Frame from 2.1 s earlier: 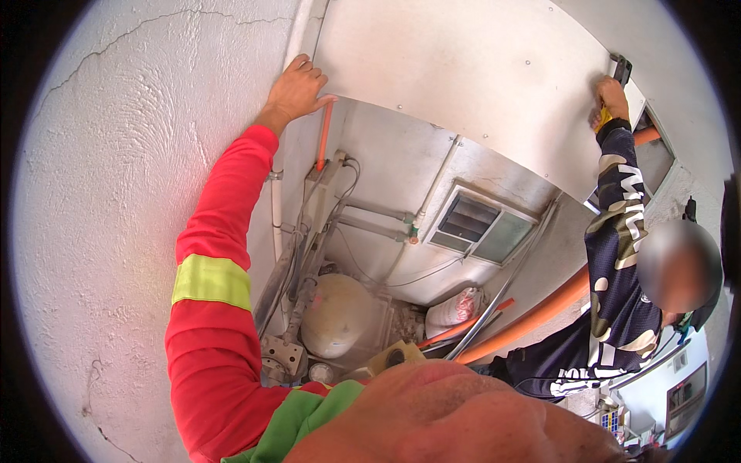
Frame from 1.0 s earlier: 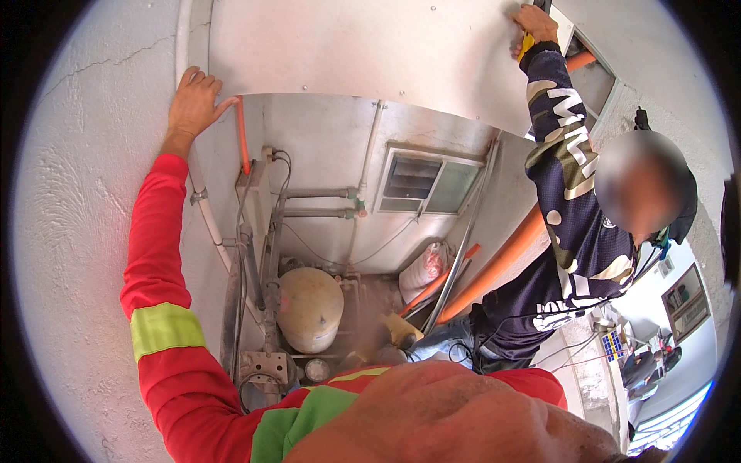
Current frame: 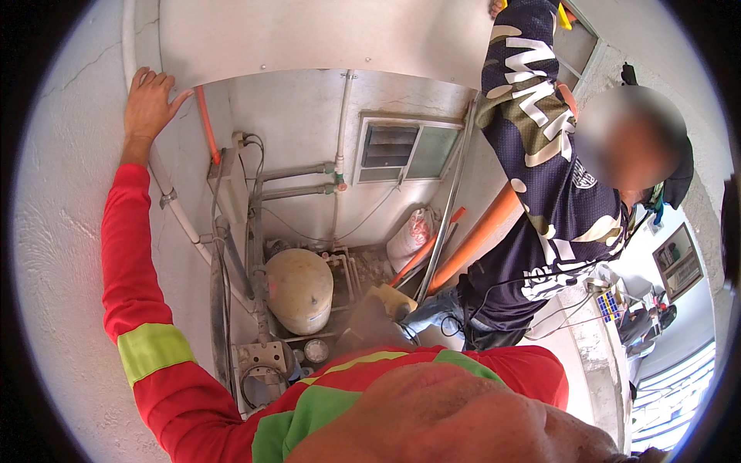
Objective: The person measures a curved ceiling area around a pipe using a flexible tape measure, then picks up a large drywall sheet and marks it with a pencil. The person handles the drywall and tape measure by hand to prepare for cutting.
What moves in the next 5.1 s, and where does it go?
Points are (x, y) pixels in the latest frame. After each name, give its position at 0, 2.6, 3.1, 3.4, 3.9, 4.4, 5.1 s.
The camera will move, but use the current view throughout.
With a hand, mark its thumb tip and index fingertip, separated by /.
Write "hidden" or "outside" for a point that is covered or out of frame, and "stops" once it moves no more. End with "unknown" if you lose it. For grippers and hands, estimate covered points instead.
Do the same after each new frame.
yellow and black power drill: hidden (448, 281) (456, 279) (449, 284) (451, 290) (452, 294) (481, 317)
right hand: (439, 259)/(440, 249) (439, 308)/(447, 300) (443, 294)/(449, 291) (436, 294)/(443, 288) (439, 295)/(449, 289) (438, 299)/(448, 294) (460, 324)/(467, 323)

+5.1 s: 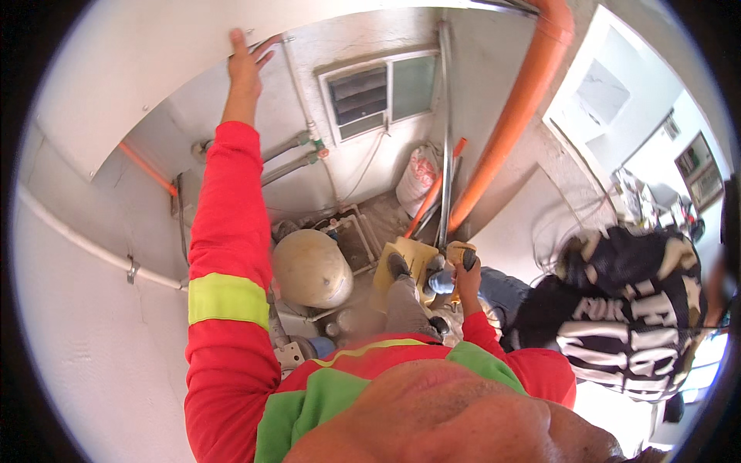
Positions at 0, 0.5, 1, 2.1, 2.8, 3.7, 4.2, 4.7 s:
yellow and black power drill: (463, 256) (490, 258) (500, 213) (569, 204) (605, 192) stops
black tape measure with green blade: hidden hidden hidden hidden hidden (456, 302) (495, 216) (437, 61)
left hand: (233, 29)/(251, 30) (225, 24)/(237, 19) (143, 84)/(203, 29) (222, 90)/(240, 63) (518, 14)/(542, 15) (471, 13)/(449, 12) (451, 47)/(446, 41) (448, 68)/(439, 47)
right hand: (458, 263)/(468, 259) (487, 274)/(494, 273) (489, 284)/(491, 285) (540, 281)/(543, 293) (570, 312)/(589, 311) (450, 292)/(448, 298) (503, 209)/(496, 211) (439, 70)/(440, 55)

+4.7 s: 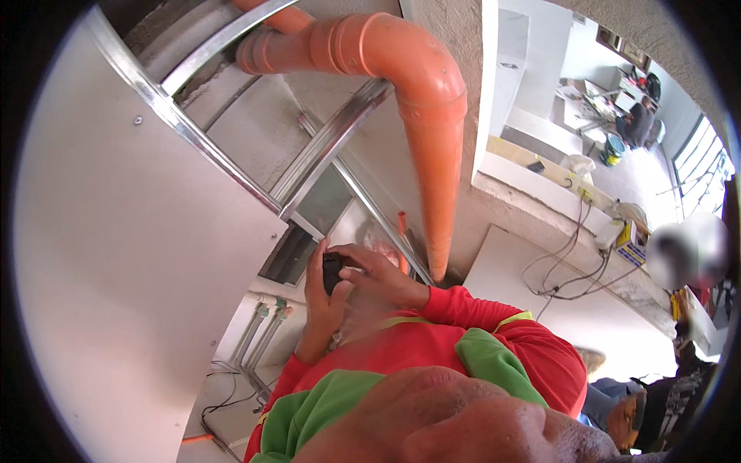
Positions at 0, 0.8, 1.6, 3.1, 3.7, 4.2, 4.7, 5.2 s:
black tape measure with green blade: (332, 272) (248, 320) (114, 323) (107, 307) (105, 310) (107, 320) (110, 303) (111, 300)
left hand: (349, 280)/(321, 241) (281, 328)/(235, 279) (114, 307)/(94, 270) (114, 296)/(104, 257) (109, 297)/(98, 261) (107, 305)/(97, 269) (113, 293)/(104, 253) (114, 288)/(105, 251)
right hand: (341, 284)/(330, 253) (315, 255)/(315, 232) (326, 42)/(296, 38) (401, 128)/(450, 72) stops

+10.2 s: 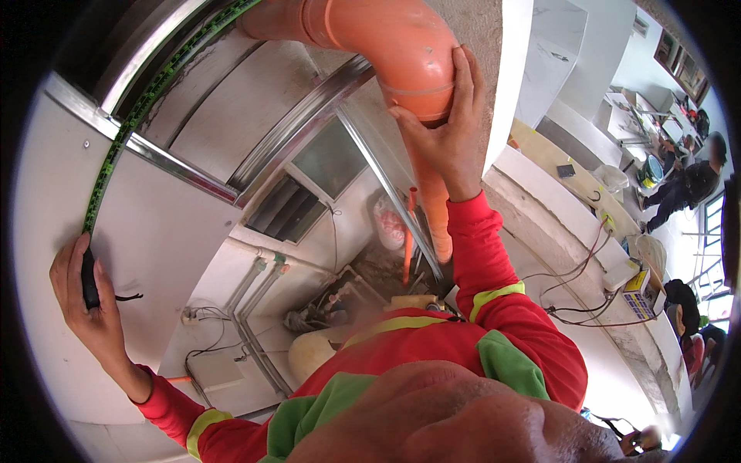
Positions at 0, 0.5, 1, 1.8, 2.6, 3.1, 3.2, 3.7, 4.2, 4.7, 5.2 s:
black tape measure with green blade: (89, 278) (91, 277) (82, 274) (86, 278) (116, 285) (114, 286) (115, 286) (115, 288) (119, 282) (122, 280) (124, 275)
left hand: (89, 263)/(83, 238) (92, 264)/(83, 236) (86, 262)/(78, 233) (92, 267)/(83, 238) (120, 275)/(109, 247) (119, 277)/(111, 250) (119, 277)/(110, 251) (119, 276)/(110, 252) (124, 270)/(113, 247) (126, 268)/(114, 243) (128, 265)/(116, 240)

